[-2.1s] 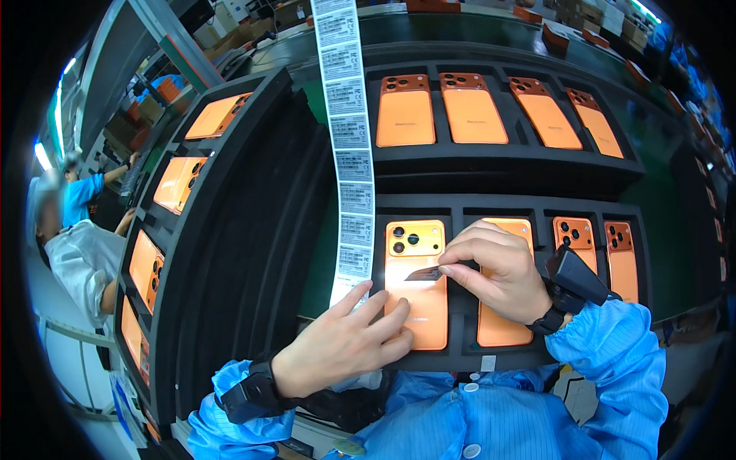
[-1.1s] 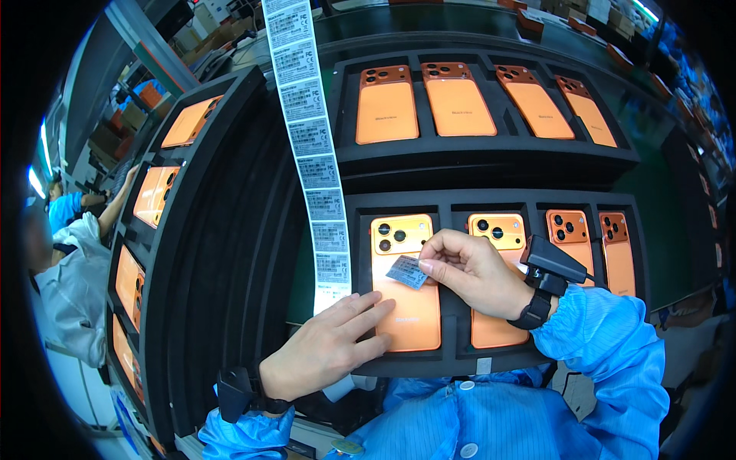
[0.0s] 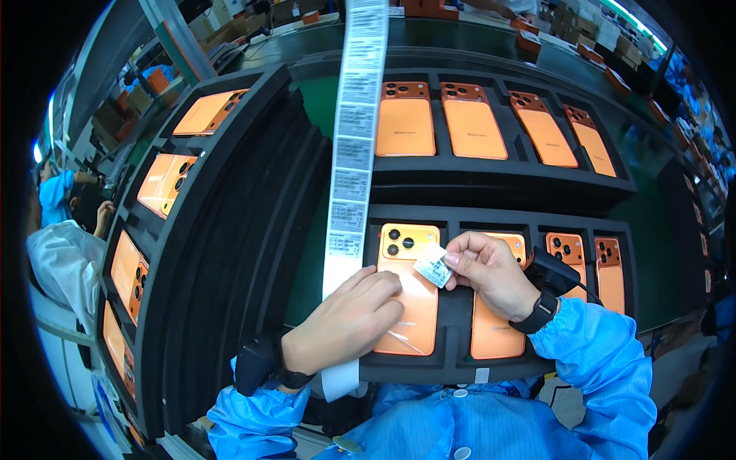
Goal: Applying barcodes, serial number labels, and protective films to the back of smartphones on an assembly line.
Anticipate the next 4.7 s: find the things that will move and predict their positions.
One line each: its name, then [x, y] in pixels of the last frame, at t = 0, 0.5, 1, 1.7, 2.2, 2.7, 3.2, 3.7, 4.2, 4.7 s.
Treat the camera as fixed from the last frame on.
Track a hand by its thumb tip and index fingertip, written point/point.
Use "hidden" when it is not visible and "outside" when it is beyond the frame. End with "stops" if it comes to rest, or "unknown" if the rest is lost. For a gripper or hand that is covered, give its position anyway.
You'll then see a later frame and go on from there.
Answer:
long white strip of barcode labels: [353, 155] [353, 155] [353, 155] [353, 155] [353, 155] [353, 155] [353, 155] [353, 155] [346, 139] [300, 132]
small barcode label: [434, 266] [419, 298] [431, 269] [405, 314] [406, 310] [406, 310] [405, 308] stops
clear protective phone film: [408, 291] [408, 291] [405, 292] [407, 240] [406, 240] [407, 240] [406, 240] [403, 244] [409, 281] [409, 281]
left hand: [393, 323]/[387, 312] [381, 355]/[383, 338] [373, 348]/[383, 337] [385, 215]/[389, 213] [384, 216]/[389, 216] [384, 217]/[389, 217] [383, 218]/[387, 216] [384, 216]/[386, 213] [333, 261]/[342, 254] [353, 330]/[377, 330]
right hand: [448, 253]/[441, 257] [441, 300]/[443, 292] [443, 261]/[443, 258] [411, 306]/[419, 299] [412, 301]/[418, 294] [412, 300]/[419, 294] [411, 303]/[419, 296] [394, 281]/[393, 218] [407, 354]/[393, 342] [382, 350]/[369, 320]

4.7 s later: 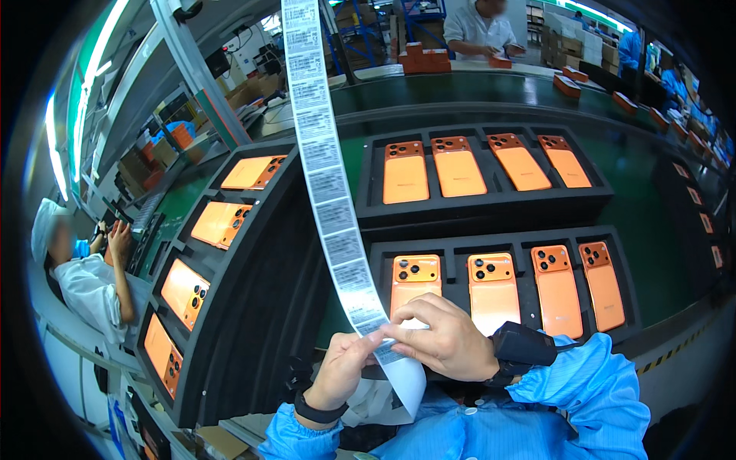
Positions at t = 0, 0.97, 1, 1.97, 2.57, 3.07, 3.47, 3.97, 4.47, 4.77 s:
long white strip of barcode labels: [329, 190] [346, 185] stops
small barcode label: [386, 348] [524, 310] [527, 310] [508, 305] [497, 317] stops
clear protective phone film: [495, 301] [495, 301] [495, 301] [491, 306] [491, 267] [490, 266] [490, 267] [489, 268] [481, 269] [495, 293]
left hand: [373, 334]/[393, 336] [442, 355]/[460, 325] [458, 363]/[480, 338] [473, 347]/[479, 338] [472, 250]/[473, 246] [471, 248]/[474, 246] [470, 250]/[473, 247] [470, 250]/[472, 247] [470, 252]/[470, 245] [378, 263]/[364, 231]
right hand: [396, 350]/[385, 324] [530, 321]/[530, 303] [535, 317]/[536, 298] [519, 302]/[516, 295] [499, 314]/[501, 309] [499, 313]/[503, 309] [497, 313]/[502, 310] [497, 318]/[501, 311] [477, 307]/[476, 246] [495, 358]/[476, 340]

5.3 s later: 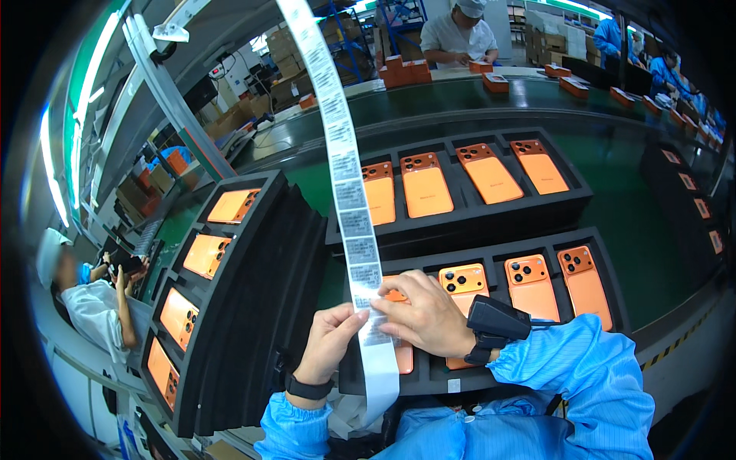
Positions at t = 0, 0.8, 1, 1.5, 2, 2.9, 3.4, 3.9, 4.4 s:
long white strip of barcode labels: [351, 201] [314, 189] [329, 216] [329, 213] [316, 172] stops
small barcode label: [373, 330] [371, 344] [386, 355] [407, 353] [549, 299] [552, 288] [537, 322] [527, 323] [528, 324]
clear protective phone film: [534, 299] [534, 299] [534, 299] [534, 299] [534, 299] [528, 309] [515, 271] stops
left hand: [363, 312]/[373, 318] [350, 337]/[373, 332] [366, 345]/[386, 345] [366, 331]/[388, 327] [499, 357]/[514, 330] [507, 371]/[511, 363] [494, 257]/[495, 254] stops
right hand: [383, 329]/[375, 305] [392, 348]/[379, 337] [403, 357]/[392, 346] [421, 375]/[409, 370] [559, 304]/[557, 281] [559, 290]/[559, 282] [542, 315]/[541, 309] [529, 315]/[531, 312] [530, 315]/[531, 314]

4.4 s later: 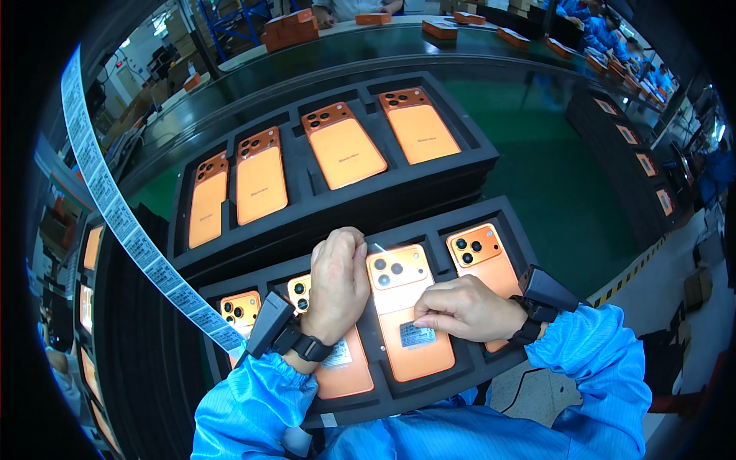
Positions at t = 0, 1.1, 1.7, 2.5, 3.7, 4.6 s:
long white strip of barcode labels: [116, 212] [116, 212] [116, 212] [140, 213] [133, 191] [133, 191]
small barcode label: hidden hidden hidden [223, 352] [534, 296] [503, 288]
clear protective phone film: [396, 271] [395, 277] [418, 311] stops
left hand: [361, 248]/[361, 247] [363, 248]/[363, 245] [196, 317]/[139, 270] [207, 328]/[231, 319] [485, 355]/[492, 332] [477, 359]/[479, 349]
right hand: [419, 322]/[423, 317] [407, 334]/[377, 274] [421, 380]/[394, 359] [237, 339]/[218, 334] [546, 295]/[550, 286] [514, 284]/[514, 277]

